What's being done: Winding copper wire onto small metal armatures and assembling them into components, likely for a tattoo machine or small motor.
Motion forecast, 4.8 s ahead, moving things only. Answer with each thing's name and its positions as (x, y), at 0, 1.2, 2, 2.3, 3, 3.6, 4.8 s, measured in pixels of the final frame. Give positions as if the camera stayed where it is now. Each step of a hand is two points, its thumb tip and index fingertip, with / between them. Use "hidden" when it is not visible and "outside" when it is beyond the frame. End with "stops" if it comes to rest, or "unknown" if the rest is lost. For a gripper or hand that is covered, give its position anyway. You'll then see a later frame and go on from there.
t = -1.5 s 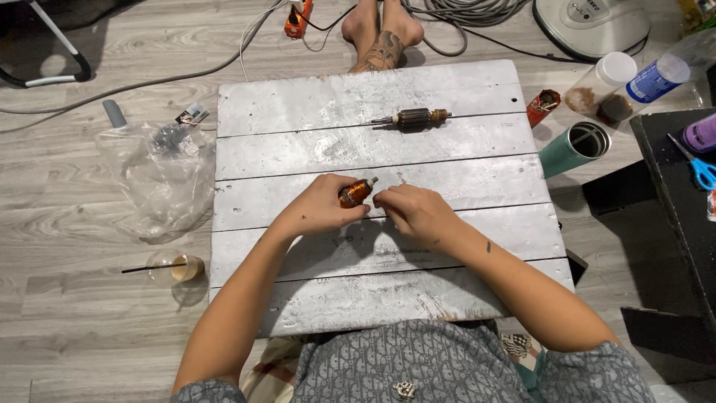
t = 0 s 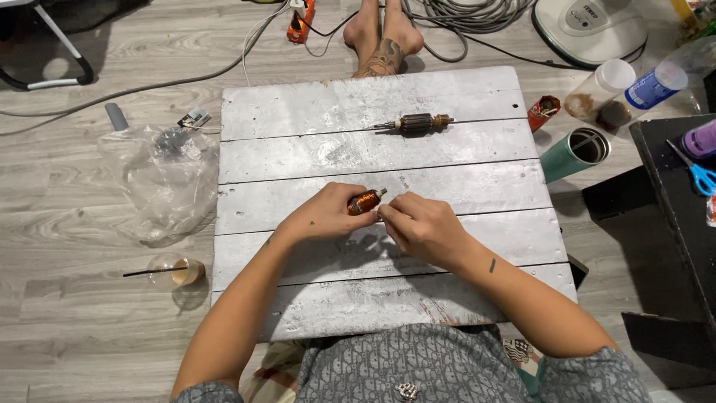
copper-wound armature: (364, 201) (372, 209) (360, 203) (354, 199) (365, 189) (376, 187) (383, 180)
left hand: (376, 216)/(363, 217) (386, 215)/(366, 232) (366, 177)/(373, 208) (347, 168)/(367, 189) (366, 170)/(384, 176) (376, 183)/(379, 144) (377, 171)/(377, 149)
right hand: (389, 210)/(381, 209) (392, 207)/(389, 209) (404, 189)/(402, 187) (386, 198)/(384, 196) (364, 208)/(358, 183) (375, 207)/(370, 192) (379, 196)/(388, 172)

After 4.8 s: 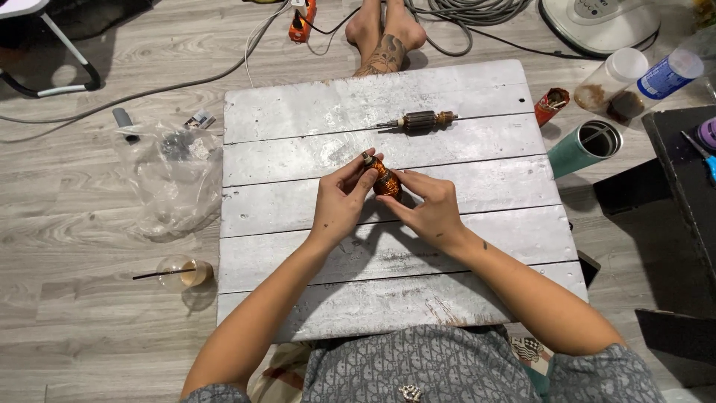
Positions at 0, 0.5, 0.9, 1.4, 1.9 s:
left hand: (377, 171)/(377, 148) (374, 166)/(366, 153) (373, 173)/(367, 150) (369, 180)/(372, 164) (372, 190)/(371, 172)
right hand: (380, 195)/(388, 171) (380, 192)/(391, 167) (383, 192)/(393, 165) (386, 188)/(389, 162) (395, 186)/(387, 154)

